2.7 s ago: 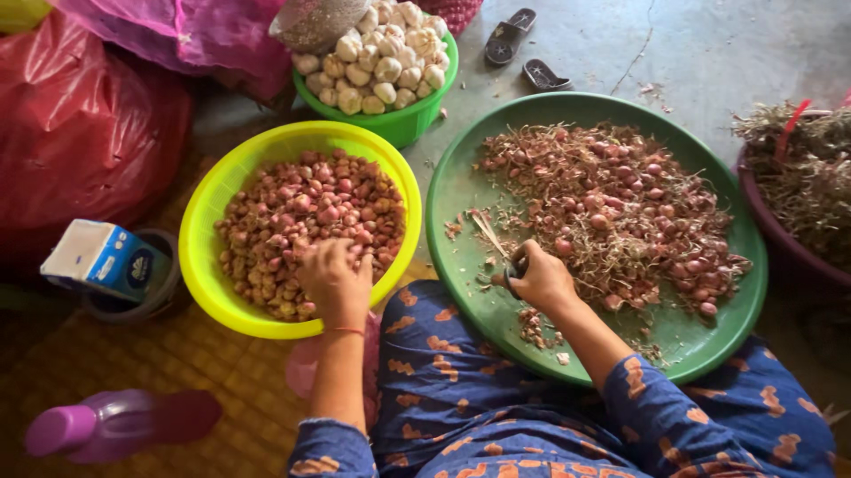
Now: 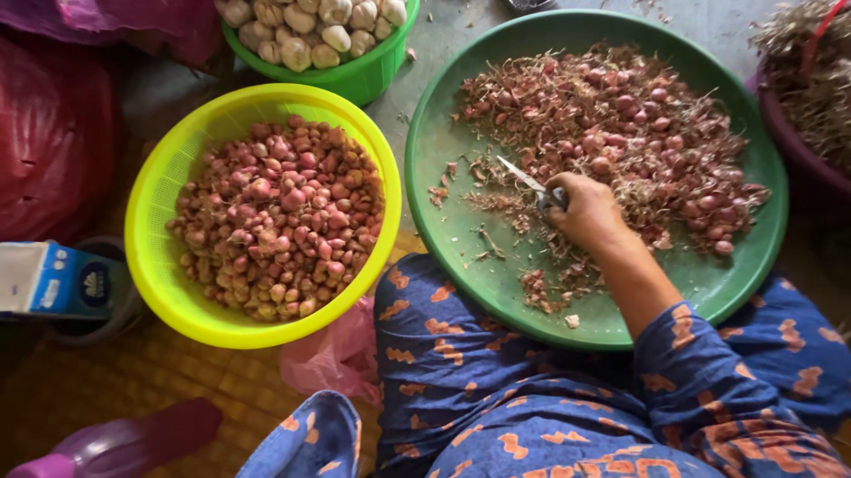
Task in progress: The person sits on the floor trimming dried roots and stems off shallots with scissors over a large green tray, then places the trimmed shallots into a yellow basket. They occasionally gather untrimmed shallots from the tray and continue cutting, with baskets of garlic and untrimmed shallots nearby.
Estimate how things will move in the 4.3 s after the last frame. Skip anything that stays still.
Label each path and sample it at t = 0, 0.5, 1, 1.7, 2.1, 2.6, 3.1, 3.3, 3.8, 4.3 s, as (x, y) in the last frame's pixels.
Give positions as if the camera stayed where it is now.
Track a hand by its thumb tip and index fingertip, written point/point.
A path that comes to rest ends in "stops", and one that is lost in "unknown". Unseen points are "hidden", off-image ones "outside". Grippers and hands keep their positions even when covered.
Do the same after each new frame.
black-handled scissors: (540, 189) (574, 160) (547, 185) (586, 204) (597, 209) (581, 251) (579, 249) (592, 243) (615, 208) (623, 209)
small pink shallot: hidden hidden hidden (557, 211) (563, 220) (551, 220) (554, 221) (554, 220) (568, 233) (575, 233)
right hand: (551, 212)/(549, 189) (577, 185)/(587, 162) (560, 204)/(566, 177) (568, 209)/(583, 192) (579, 217)/(599, 194) (572, 271)/(596, 253) (569, 271)/(591, 253) (574, 255)/(593, 241) (587, 229)/(602, 208) (595, 225)/(610, 208)

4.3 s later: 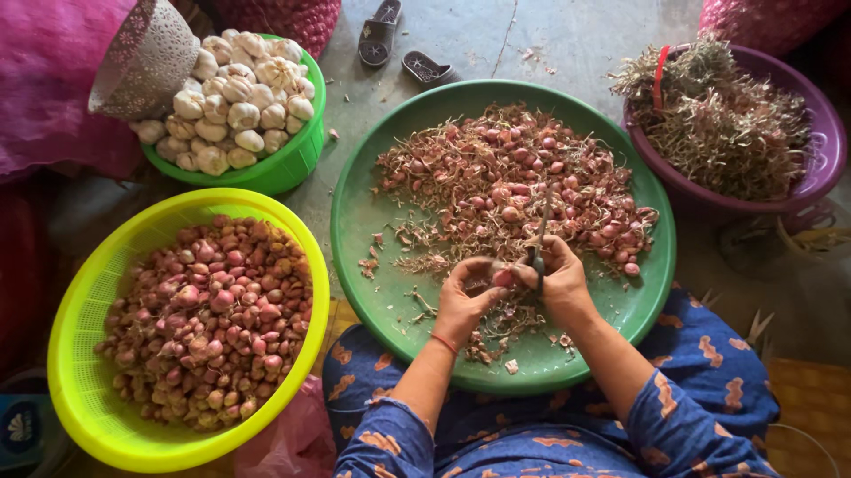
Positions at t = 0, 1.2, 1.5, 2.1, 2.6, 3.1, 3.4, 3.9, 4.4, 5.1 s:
black-handled scissors: (539, 248) (533, 303) (530, 301) (543, 290) (548, 288) (535, 315) (586, 282) (524, 252) (575, 256) (534, 273)
left hand: (504, 292)/(487, 265) (497, 290)/(485, 276) (498, 293)/(487, 280) (520, 302)/(516, 291) (496, 288)/(489, 281) (506, 299)/(493, 285) (488, 289)/(481, 287) (450, 277)/(451, 276) (503, 264)/(504, 262) (503, 284)/(506, 276)
right hand: (517, 267)/(528, 249) (523, 320)/(532, 309) (517, 319)/(529, 309) (535, 297)/(542, 270) (530, 302)/(538, 272) (523, 332)/(535, 316) (556, 287)/(569, 266) (511, 255)/(519, 232) (561, 253)/(584, 230) (519, 283)/(526, 256)

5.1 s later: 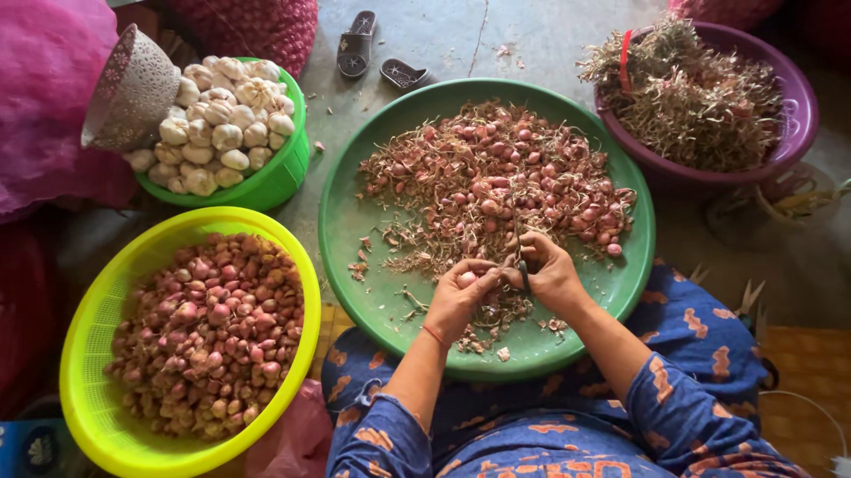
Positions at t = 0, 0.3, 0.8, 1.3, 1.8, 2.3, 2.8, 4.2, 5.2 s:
black-handled scissors: (520, 260) (521, 274) (528, 298) (520, 298) (520, 300) (558, 281) (541, 278) (429, 272) (535, 271)
left hand: (491, 274)/(493, 266) (477, 271)/(478, 262) (483, 277)/(481, 269) (492, 291)/(485, 277) (491, 291)/(483, 278) (494, 266)/(485, 268) (509, 278)/(503, 275) (332, 280)/(325, 274) (495, 267)/(495, 261)
right hand: (505, 271)/(510, 244) (518, 300)/(528, 267) (515, 311)/(525, 293) (519, 331)/(532, 302) (516, 330)/(528, 302) (536, 291)/(544, 273) (522, 287)/(527, 253) (415, 290)/(411, 262) (515, 276)/(525, 246)

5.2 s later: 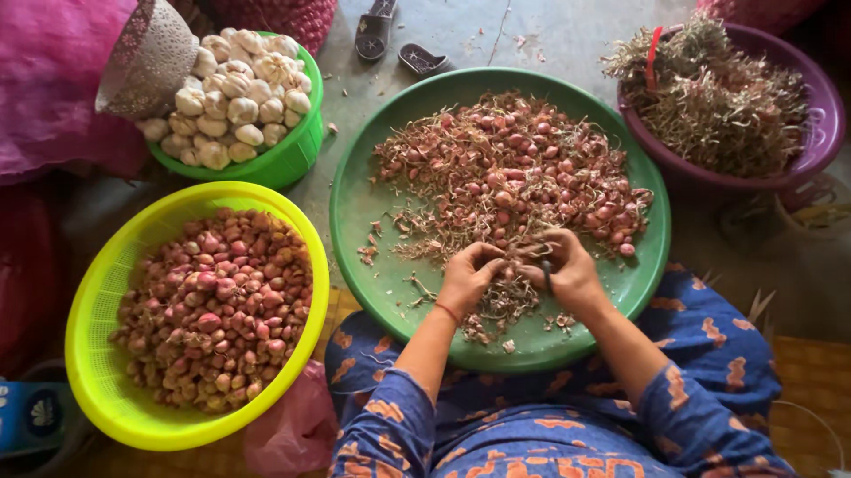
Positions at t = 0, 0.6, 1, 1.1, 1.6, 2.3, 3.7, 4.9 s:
black-handled scissors: (545, 266) (546, 292) (535, 291) (545, 282) (545, 274) (532, 278) (539, 279) (562, 281)
left hand: (504, 259)/(504, 254) (492, 266)/(485, 257) (494, 271)/(491, 265) (494, 269)/(491, 266) (494, 270)/(495, 269) (505, 271)/(501, 271) (507, 277)/(505, 275) (488, 261)/(485, 258)
right hand: (525, 269)/(536, 240) (528, 302)/(538, 274) (524, 303)/(533, 289) (524, 293)/(532, 273) (521, 281)/(530, 252) (510, 283)/(519, 254) (521, 285)/(526, 252) (541, 291)/(550, 272)

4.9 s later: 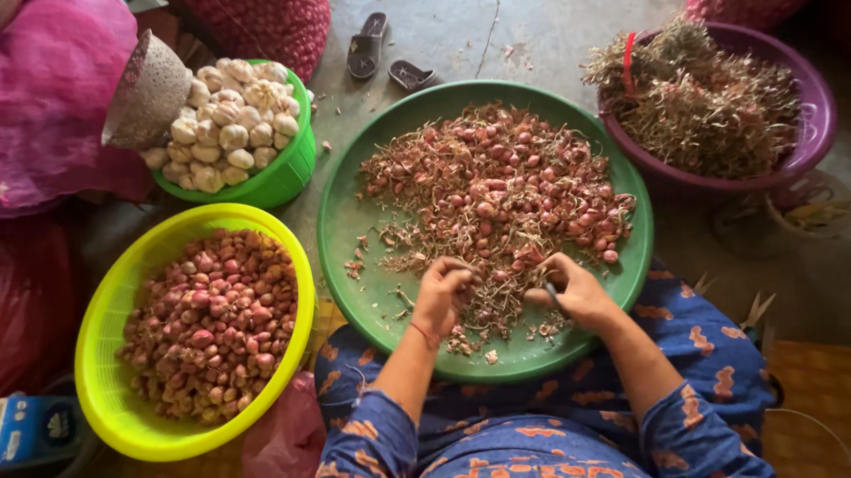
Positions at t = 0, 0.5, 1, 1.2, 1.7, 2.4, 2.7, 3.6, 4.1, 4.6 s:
black-handled scissors: (549, 288) (556, 286) (529, 300) (535, 294) (546, 288) (519, 273) (511, 276) (520, 293) (523, 292) (547, 280)
left hand: (474, 271)/(470, 268) (499, 258)/(497, 255) (495, 277)/(489, 271) (478, 270)/(478, 270) (480, 248)/(486, 243) (474, 254)/(480, 260) (492, 264)/(492, 260) (483, 264)/(480, 262) (487, 273)/(483, 269) (465, 252)/(461, 258)
right hand: (528, 299)/(537, 279) (535, 297)/(547, 276) (517, 317)/(529, 303) (522, 308)/(533, 294) (527, 298)/(538, 282) (497, 282)/(504, 252) (492, 279)/(501, 250) (512, 314)/(525, 287) (516, 315)/(530, 291) (527, 291)/(540, 270)

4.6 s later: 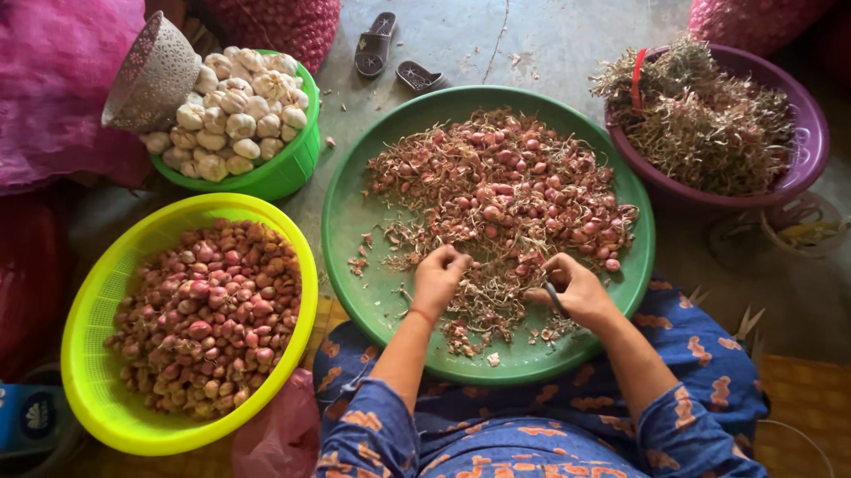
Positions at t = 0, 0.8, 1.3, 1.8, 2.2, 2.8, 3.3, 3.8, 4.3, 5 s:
black-handled scissors: (548, 285) (524, 296) (478, 276) (534, 258) (541, 281) (512, 295) (513, 278) (494, 295) (506, 296) (522, 289)
small pink shallot: hidden hidden hidden hidden hidden hidden (456, 252) (465, 262) (466, 272) hidden
left hand: (468, 254)/(464, 260) (505, 277)/(497, 271) (402, 256)/(402, 260) (454, 261)/(452, 265) (485, 266)/(479, 263) (470, 266)/(466, 262) (461, 252)/(455, 246) (469, 265)/(465, 261) (466, 268)/(465, 268) (459, 283)/(456, 277)
right hand: (528, 296)/(541, 276) (512, 310)/(525, 297) (458, 282)/(461, 252) (514, 259)/(524, 238) (520, 287)/(528, 263) (497, 307)/(509, 292) (501, 298)/(513, 281) (484, 311)/(495, 290) (492, 308)/(503, 298) (500, 296)/(510, 271)

